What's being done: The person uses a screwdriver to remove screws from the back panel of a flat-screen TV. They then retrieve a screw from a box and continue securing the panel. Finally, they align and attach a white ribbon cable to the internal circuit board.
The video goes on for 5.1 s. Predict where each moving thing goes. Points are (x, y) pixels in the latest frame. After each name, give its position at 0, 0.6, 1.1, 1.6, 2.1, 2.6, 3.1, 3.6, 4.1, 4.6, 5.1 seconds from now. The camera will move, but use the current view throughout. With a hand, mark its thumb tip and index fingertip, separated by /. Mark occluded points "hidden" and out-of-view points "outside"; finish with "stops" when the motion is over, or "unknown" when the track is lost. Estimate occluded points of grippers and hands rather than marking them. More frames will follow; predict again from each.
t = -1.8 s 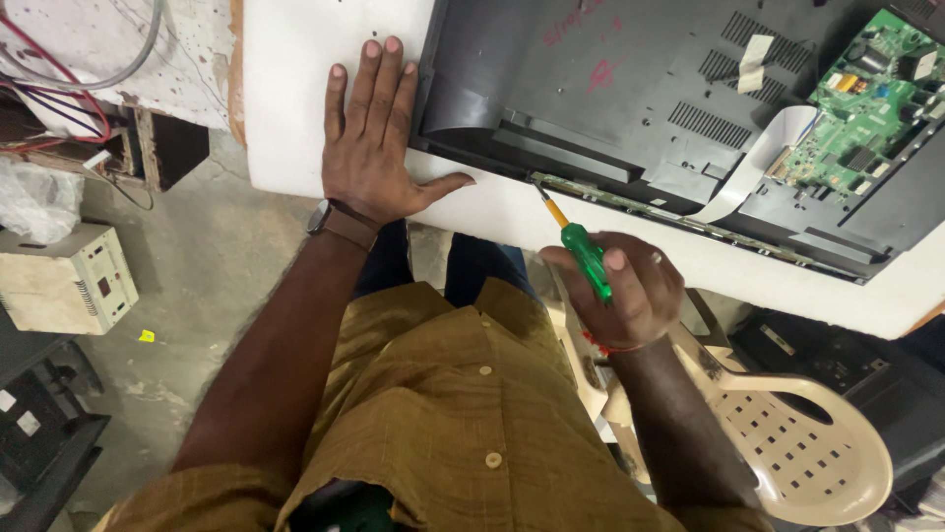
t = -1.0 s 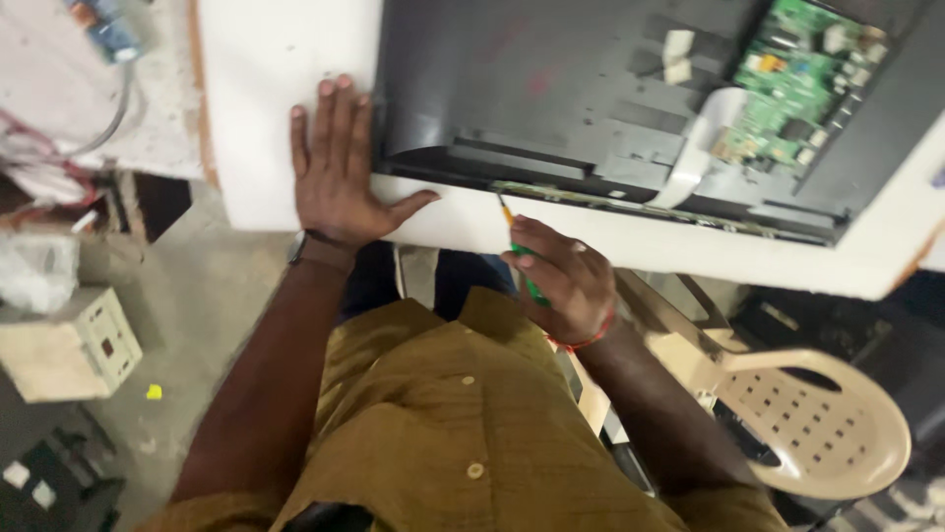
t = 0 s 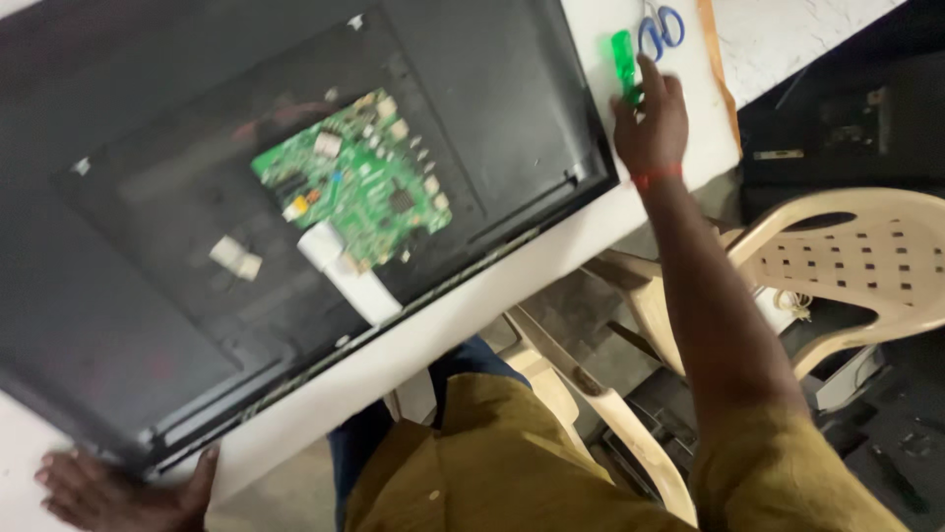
green-handled screwdriver: (631, 89) (545, 177) stops
white ribbon cable: (349, 276) (349, 276) (349, 276) (349, 276) (349, 276) (349, 276) (349, 276) (349, 276) (349, 276) (349, 276) (318, 287)
long narrow green circuit strip: (391, 324) (391, 324) (391, 324) (391, 324) (391, 324) (391, 324) (356, 313) (360, 316) (367, 311) (354, 323) (357, 317)
left hand: (204, 441)/(71, 445) (206, 470)/(79, 469) (198, 471)/(87, 463) (179, 443)/(94, 434) (174, 428)/(105, 414) (251, 378)/(217, 372) (245, 375)/(225, 372) (264, 373)/(250, 377) (271, 371)/(255, 375) (337, 346)/(325, 339) (342, 323)/(342, 329)
right hand: (619, 112)/(645, 60) (552, 353)/(562, 353) (532, 335)/(543, 335) (536, 331)/(545, 327) (526, 325)/(534, 323) (480, 266)/(483, 264) (467, 256)/(468, 254) (471, 254)/(475, 256) (488, 256)/(491, 254) (392, 318)/(386, 306) (375, 326)/(362, 311)

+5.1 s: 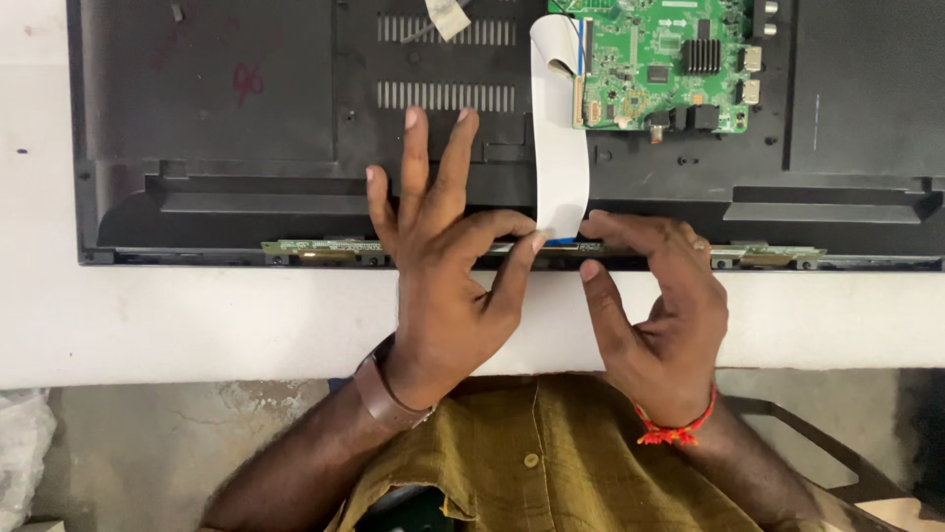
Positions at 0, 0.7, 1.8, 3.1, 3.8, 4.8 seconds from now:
left hand: (538, 238)/(528, 252) (543, 226)/(526, 249) (549, 223)/(532, 240) (542, 223)/(541, 229) (537, 222)/(539, 236) (536, 221)/(537, 237)
right hand: (593, 268)/(600, 221) (595, 257)/(601, 244) (593, 228)/(620, 159) (600, 227)/(622, 192) (596, 224)/(614, 200) (591, 223)/(606, 205)

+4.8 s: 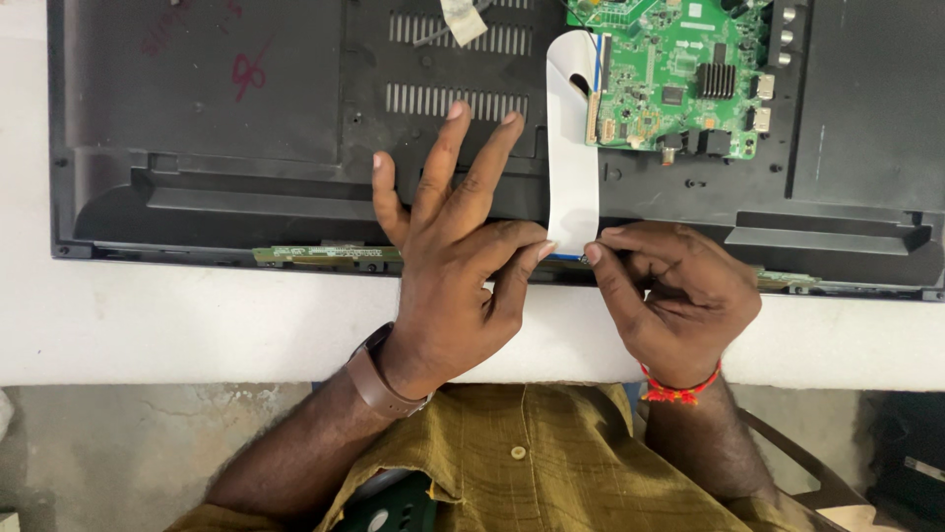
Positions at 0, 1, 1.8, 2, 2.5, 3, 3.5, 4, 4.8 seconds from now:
right hand: (596, 246)/(614, 231) (593, 251)/(608, 236) (591, 250)/(606, 235) (591, 251)/(607, 237) (591, 251)/(606, 236) (592, 249)/(601, 233) (592, 248)/(604, 231) (589, 247)/(601, 230) (587, 248)/(600, 215)

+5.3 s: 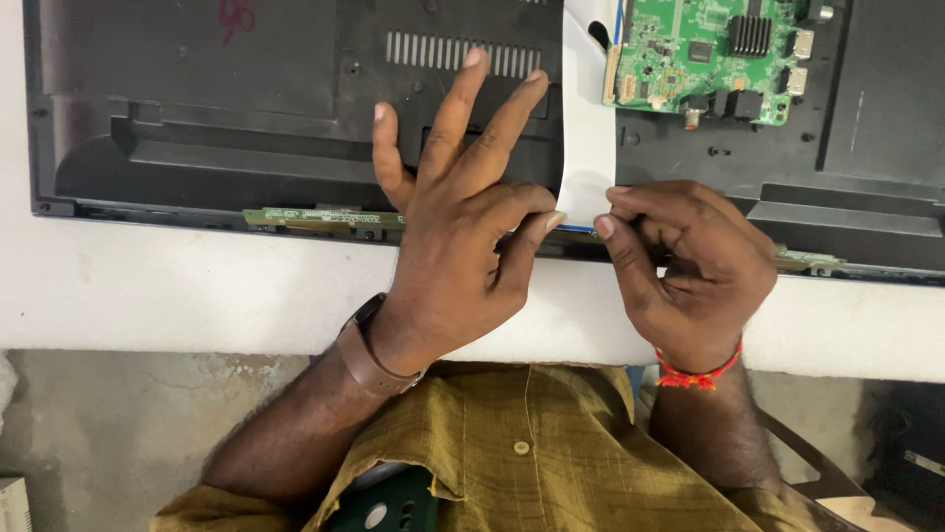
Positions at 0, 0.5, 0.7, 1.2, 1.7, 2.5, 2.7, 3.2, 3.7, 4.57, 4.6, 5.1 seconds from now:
white ribbon cable: (588, 108) (588, 107) (589, 108) (595, 108) (595, 98) (597, 82) (594, 79) (598, 72) (604, 66) (591, 115) (589, 119) (589, 103)
long narrow green circuit strip: (569, 235) (569, 235) (569, 235) (569, 235) (569, 235) (557, 228) (552, 227) (552, 228) (549, 230) stops
left hand: (554, 210)/(542, 235) (550, 211)/(539, 239) (552, 210)/(541, 238) (561, 212)/(543, 238) (560, 212)/(538, 236) (549, 261)/(557, 238) (550, 261)/(557, 238) (544, 257)/(544, 244) (547, 260)/(549, 241) (549, 263)/(546, 247) (550, 262)/(545, 248) (538, 263)/(544, 245)
right hand: (608, 217)/(621, 197) (605, 218)/(621, 195) (606, 215)/(619, 189) (632, 212)/(630, 182) (633, 223)/(576, 203) (649, 215)/(598, 195) (650, 221)/(599, 204) (657, 223)/(606, 208) (661, 233)/(613, 216) (661, 223)/(597, 218) (652, 221)/(598, 219) (607, 238)/(610, 229)

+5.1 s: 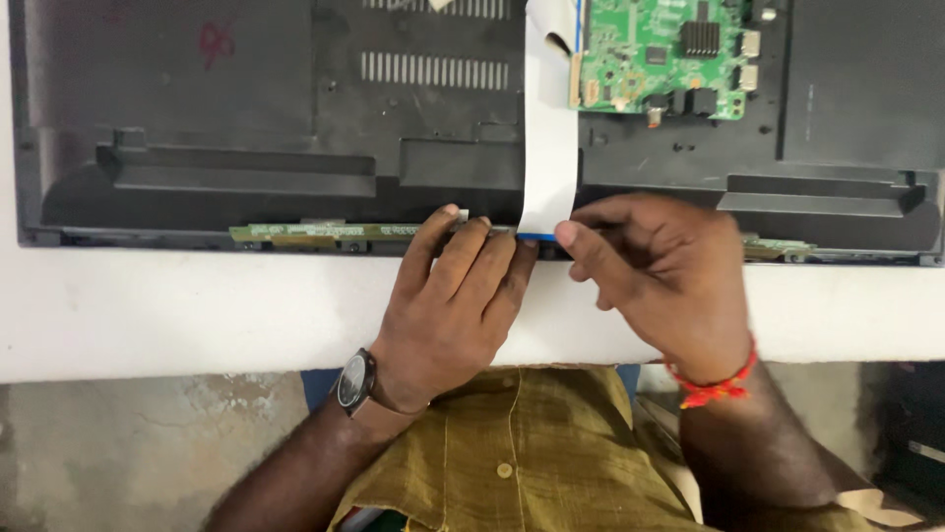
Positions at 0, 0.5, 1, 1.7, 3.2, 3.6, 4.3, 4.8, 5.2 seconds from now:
white ribbon cable: (549, 118) (568, 102) (568, 102) (570, 112) (555, 126) stops
long narrow green circuit strip: (517, 233) (548, 234) stops
left hand: (518, 266)/(521, 249) (528, 266)/(534, 239) (544, 207)/(541, 191) (544, 212)/(543, 199) (536, 225)/(531, 217) (537, 225)/(530, 223) (536, 223)/(529, 222) (532, 229)/(527, 227) (531, 232)/(525, 227)
right hand: (580, 238)/(582, 230) (601, 206)/(599, 212) (588, 208)/(586, 205) (590, 209)/(610, 167) (575, 226)/(590, 199) (574, 225)/(589, 199) (570, 223)/(583, 196) (574, 224)/(581, 200) (573, 227)/(580, 211)

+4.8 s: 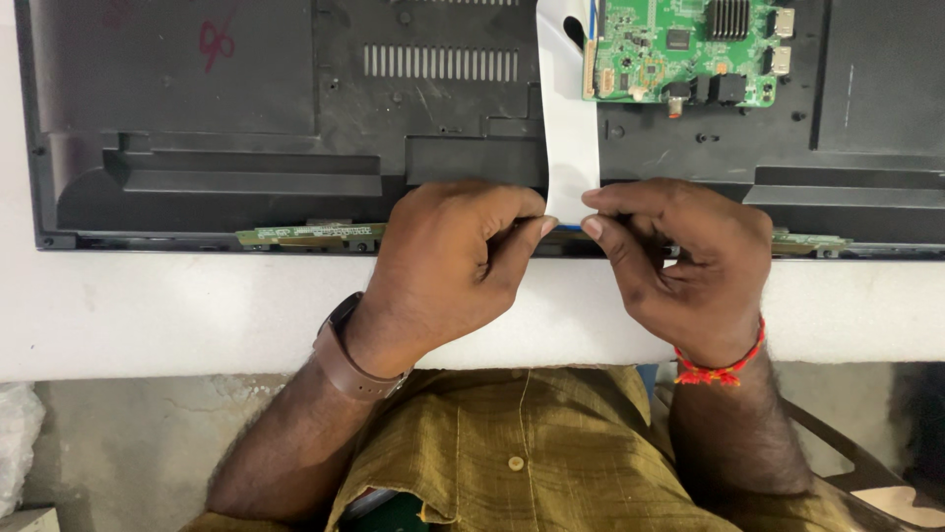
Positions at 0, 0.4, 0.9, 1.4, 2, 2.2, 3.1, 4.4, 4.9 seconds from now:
left hand: (546, 225)/(541, 222) (545, 228)/(539, 223) (548, 225)/(539, 217) (545, 226)/(536, 222) (540, 229)/(537, 221) (538, 231)/(535, 225) (541, 229)/(539, 220) (537, 227)/(530, 225) (538, 224)/(522, 228)
right hand: (593, 219)/(600, 193) (591, 222)/(599, 205) (588, 224)/(591, 203) (588, 225)/(601, 204) (589, 222)/(594, 194) (588, 223)/(594, 195) (599, 222)/(616, 172) (587, 225)/(591, 201) (590, 224)/(576, 196)

